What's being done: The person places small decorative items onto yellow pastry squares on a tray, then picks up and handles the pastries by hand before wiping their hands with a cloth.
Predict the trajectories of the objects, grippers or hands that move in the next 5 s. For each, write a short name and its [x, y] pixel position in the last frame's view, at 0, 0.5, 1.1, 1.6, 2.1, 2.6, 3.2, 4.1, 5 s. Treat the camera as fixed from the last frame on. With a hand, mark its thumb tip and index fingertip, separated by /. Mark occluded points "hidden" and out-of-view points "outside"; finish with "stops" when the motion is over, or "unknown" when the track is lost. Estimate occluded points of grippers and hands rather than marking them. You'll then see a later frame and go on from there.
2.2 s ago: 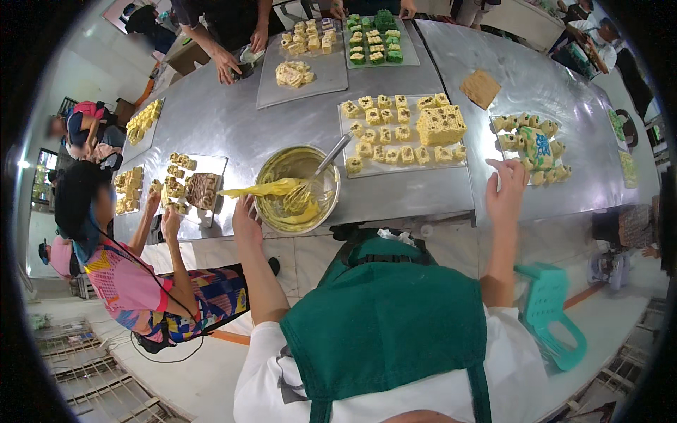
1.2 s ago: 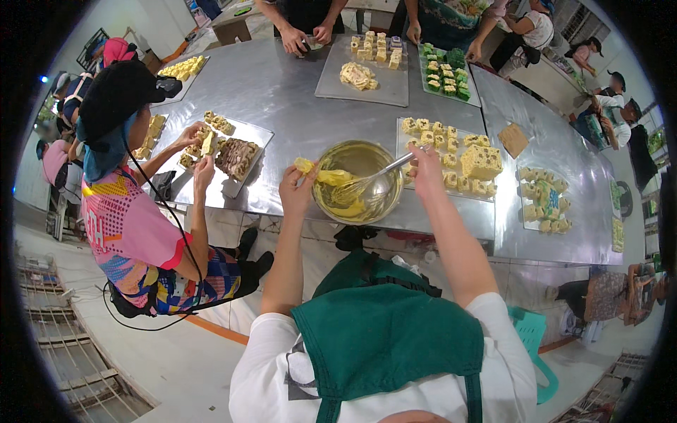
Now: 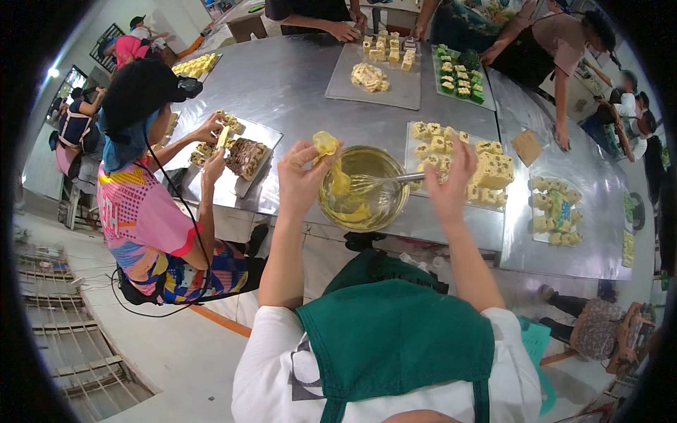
steel mixing bowl: [364, 188] [364, 188] [364, 188] [364, 188] [364, 188] [364, 188] [364, 189] [354, 266] [328, 277]
metal whisk: [383, 181] [370, 184] [390, 183] [393, 210] [393, 210] [393, 210] [389, 206] [385, 265] [362, 273]
yellow icing piping bag: [333, 164] [341, 168] [371, 168] [374, 176] [386, 206] [373, 213] [371, 209] [366, 263] [344, 271]
left hand: [336, 154]/[337, 144] [346, 161]/[343, 154] [365, 171]/[361, 164] [373, 182]/[370, 173] [402, 220]/[396, 193] [322, 197]/[307, 190] [331, 195]/[339, 197] [329, 285]/[336, 274] [306, 298]/[313, 285]
right hand: [431, 168]/[457, 137] [387, 179]/[376, 154] [412, 173]/[390, 155] [403, 181]/[392, 153] [449, 213]/[449, 195] [475, 258]/[476, 244] [477, 286]/[480, 273] [452, 367]/[451, 366] [460, 365]/[462, 362]

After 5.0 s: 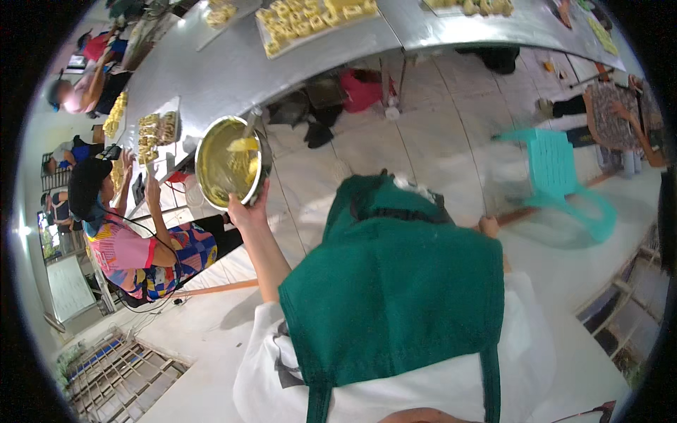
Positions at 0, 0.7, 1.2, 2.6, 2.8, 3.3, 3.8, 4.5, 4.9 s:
steel mixing bowl: [233, 163] [225, 110] [225, 92] [216, 98] [212, 109] [208, 133] [214, 136] [210, 98] [199, 85]
metal whisk: [246, 137] [232, 91] [231, 77] [227, 79] [223, 87] [216, 111] [221, 111] [220, 80] [209, 67]
yellow icing piping bag: [246, 151] [239, 103] [236, 89] [228, 93] [225, 101] [216, 121] [223, 121] [220, 91] [205, 77]
left hand: [230, 194]/[239, 184] [217, 137]/[230, 129] [214, 112]/[224, 110] [218, 118]/[223, 116] [219, 127]/[222, 123] [214, 151]/[219, 147] [221, 159]/[228, 154] [211, 121]/[218, 118] [189, 111]/[209, 109]
right hand: [479, 220]/[481, 216] [466, 176]/[476, 170] [438, 167]/[449, 167] [447, 148]/[458, 142] [448, 144]/[458, 138] [437, 140]/[449, 132] [436, 123]/[438, 114] [433, 125]/[437, 127] [397, 70]/[400, 66]

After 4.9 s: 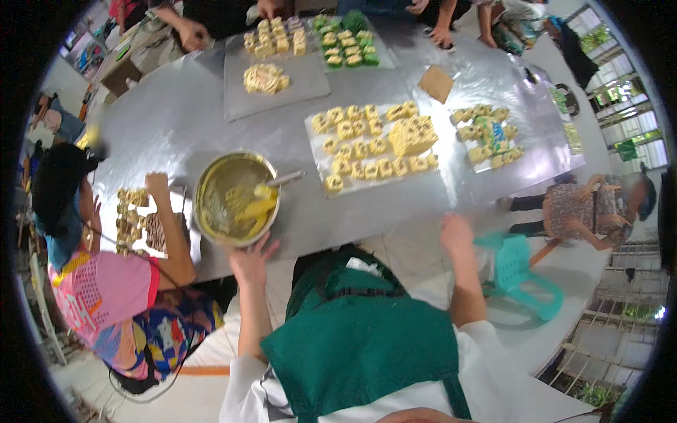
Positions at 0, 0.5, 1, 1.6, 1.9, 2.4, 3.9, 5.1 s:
left hand: [223, 235]/[241, 227] [264, 254]/[268, 252] [283, 243]/[284, 242] [285, 245]/[285, 242] [285, 247]/[282, 250] [285, 242]/[280, 245] [295, 333]/[296, 335] [249, 219]/[253, 210]
right hand: [444, 228]/[445, 222] [399, 177]/[393, 163] [385, 169]/[379, 156] [384, 169]/[381, 160] [383, 169]/[379, 160] [418, 193]/[416, 183] [440, 283]/[441, 283] [438, 283]/[439, 285]

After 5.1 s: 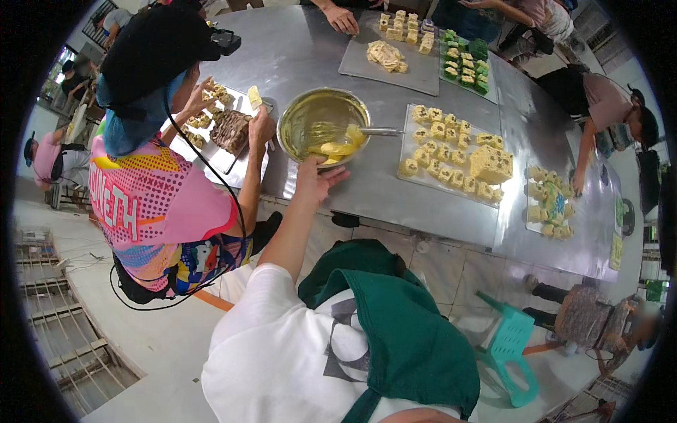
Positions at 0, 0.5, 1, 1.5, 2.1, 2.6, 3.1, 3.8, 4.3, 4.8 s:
steel mixing bowl: [324, 129] [335, 134] [351, 153] [353, 159] [345, 160] [352, 158] [356, 156] [345, 157] [340, 152] [327, 151]
metal whisk: [353, 131] [363, 137] [382, 152] [384, 155] [374, 156] [381, 155] [387, 154] [382, 155] [374, 149] [358, 148]
yellow icing piping bag: [345, 145] [357, 151] [377, 168] [383, 172] [375, 173] [377, 171] [383, 170] [375, 174] [365, 169] [351, 167]
left hand: [323, 158]/[328, 154] [334, 169]/[342, 162] [355, 186]/[360, 180] [342, 187]/[346, 185] [327, 181]/[306, 174] [330, 182]/[311, 173] [331, 180]/[312, 171] [324, 182]/[308, 172] [318, 177]/[309, 170] [308, 175]/[298, 169]
right hand: [441, 319]/[441, 321] [444, 308]/[445, 309] [463, 291]/[463, 291] [461, 280]/[463, 280] [461, 290]/[463, 289] [458, 291]/[460, 290] [457, 294]/[458, 292] [453, 298]/[453, 293] [450, 298]/[450, 295] [443, 295]/[444, 292]

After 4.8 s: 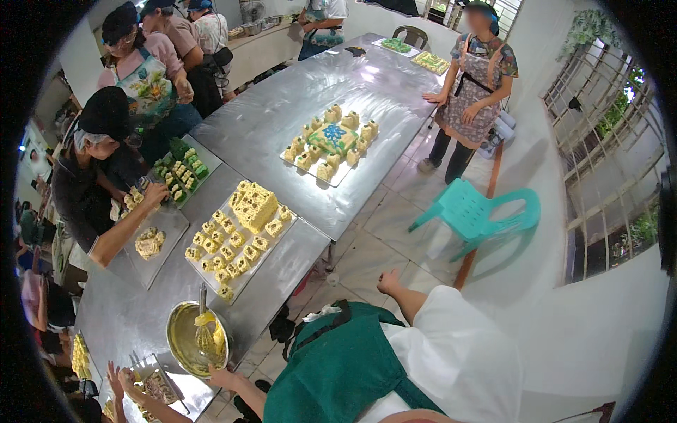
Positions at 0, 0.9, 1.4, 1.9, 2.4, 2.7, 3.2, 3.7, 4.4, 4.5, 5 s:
steel mixing bowl: [199, 338] [208, 324] [206, 328] [204, 334] [201, 337] [200, 339] [199, 341] [200, 348] [218, 357] [217, 358] [206, 351]
metal whisk: [203, 317] [212, 301] [211, 309] [208, 310] [205, 314] [205, 318] [195, 316] [190, 322] [206, 329] [207, 330] [198, 326]
yellow icing piping bag: [215, 331] [223, 314] [223, 317] [219, 322] [217, 326] [217, 328] [209, 325] [201, 327] [216, 332] [216, 334] [209, 330]
left hand: [212, 361]/[207, 364] [215, 357]/[208, 359] [219, 357]/[209, 364] [214, 359]/[203, 363] [207, 364]/[209, 364] [212, 361]/[210, 373] [216, 360]/[207, 369] [218, 358]/[214, 354] [240, 362]/[233, 360] [240, 363]/[233, 361] [228, 360]/[223, 356]
right hand: [381, 285]/[381, 282] [386, 281]/[386, 277] [378, 272]/[379, 270] [380, 275]/[379, 273] [380, 270]/[379, 266] [375, 265]/[377, 265] [388, 263]/[387, 260] [399, 262]/[398, 259] [389, 256]/[389, 256] [387, 255]/[387, 255] [397, 263]/[397, 260]

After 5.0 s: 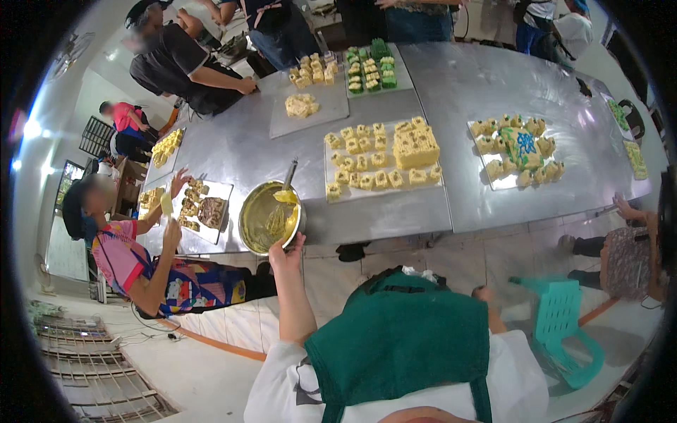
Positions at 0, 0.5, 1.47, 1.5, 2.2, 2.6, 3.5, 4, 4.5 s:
steel mixing bowl: [272, 218] [265, 207] [274, 199] [273, 200] [267, 204] stops
white wiping cloth: [420, 274] [420, 274] [420, 274] [420, 274] [420, 274] [420, 274] [397, 257] [370, 205] [339, 179]
left hand: [283, 238]/[283, 231] [271, 224]/[274, 218] [251, 223]/[249, 219] [250, 224]/[248, 220] [245, 241]/[247, 235] [244, 249]/[242, 244] [282, 244]/[277, 232] [309, 221]/[309, 224] [286, 201]/[286, 198]
right hand: [475, 293]/[477, 291] [459, 286]/[461, 286] [450, 299]/[452, 298] [450, 298]/[453, 296] [470, 276]/[476, 273] [467, 255]/[467, 244] [388, 214]/[379, 215] [393, 150]/[364, 154] [359, 128]/[333, 102]

